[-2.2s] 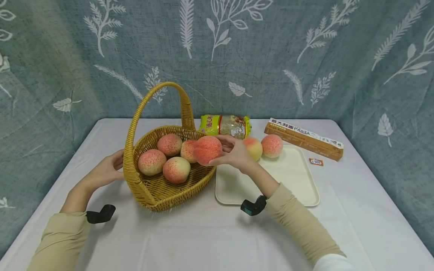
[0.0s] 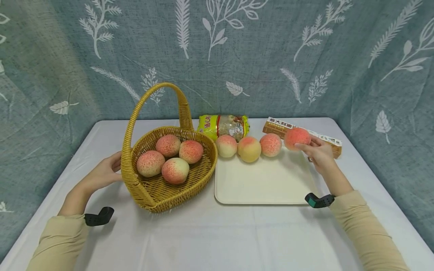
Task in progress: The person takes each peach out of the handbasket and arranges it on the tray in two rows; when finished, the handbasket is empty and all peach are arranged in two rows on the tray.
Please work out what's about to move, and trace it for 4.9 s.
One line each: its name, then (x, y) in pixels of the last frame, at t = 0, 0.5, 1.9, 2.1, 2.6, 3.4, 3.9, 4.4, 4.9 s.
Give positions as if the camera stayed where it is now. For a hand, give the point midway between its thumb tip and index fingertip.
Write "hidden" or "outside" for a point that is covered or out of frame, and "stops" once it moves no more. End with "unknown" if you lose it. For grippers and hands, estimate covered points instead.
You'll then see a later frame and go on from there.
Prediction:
pink peach: (297, 139) (296, 146) (292, 146) stops
right hand: (289, 138) (288, 144) (287, 144) (287, 144) (289, 139) (239, 143) (204, 149) (175, 157) (166, 164)

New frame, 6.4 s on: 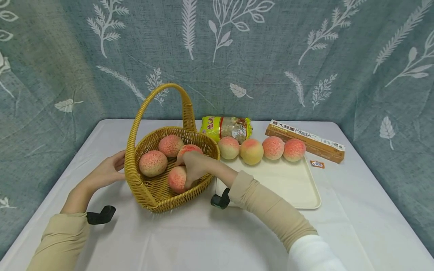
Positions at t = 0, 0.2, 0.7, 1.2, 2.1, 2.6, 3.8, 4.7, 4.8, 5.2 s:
pink and pale yellow peach: (180, 179) (179, 172) (185, 156) (200, 149) (228, 149) (236, 154) (230, 166) stops
right hand: (173, 177) (173, 170) (179, 155) (194, 147) (224, 147) (230, 153) (223, 163) (226, 162) (228, 160) (226, 152)

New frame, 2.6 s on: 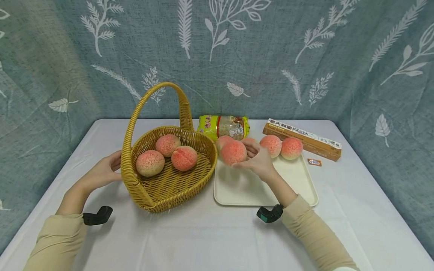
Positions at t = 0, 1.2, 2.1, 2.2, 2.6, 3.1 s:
pink and pale yellow peach: (233, 154) (228, 165) stops
right hand: (228, 153) (221, 162) (224, 161) (226, 160) (223, 151) (209, 146)

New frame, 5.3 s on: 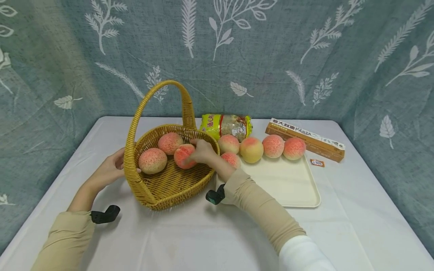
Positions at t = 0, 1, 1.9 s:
pink creased peach: (186, 156) (189, 151) (215, 151)
right hand: (179, 150) (181, 149) (209, 147)

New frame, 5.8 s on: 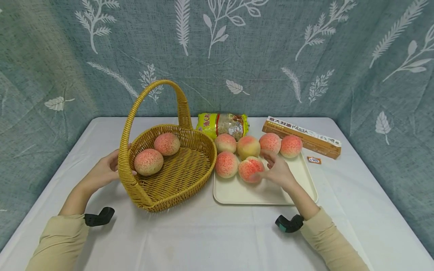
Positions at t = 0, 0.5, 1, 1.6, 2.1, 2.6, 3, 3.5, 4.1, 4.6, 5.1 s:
speckled pink peach: (149, 162) (149, 162) (149, 162) (149, 162) (149, 162) (147, 163) (149, 165) (150, 174) (155, 175) (163, 171) (173, 164)
right hand: (247, 161) (234, 145) (197, 141) (157, 145) (138, 154) (134, 160) (138, 158) (142, 168) (148, 169) (156, 166) (167, 160)

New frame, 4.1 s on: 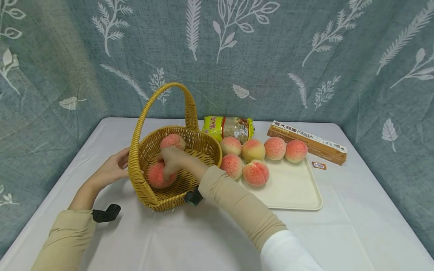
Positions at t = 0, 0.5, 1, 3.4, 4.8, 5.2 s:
speckled pink peach: (161, 175) (169, 171) (179, 165) (260, 154) (284, 167) (282, 169)
right hand: (155, 169) (163, 166) (174, 160) (255, 152) (278, 163) (276, 165)

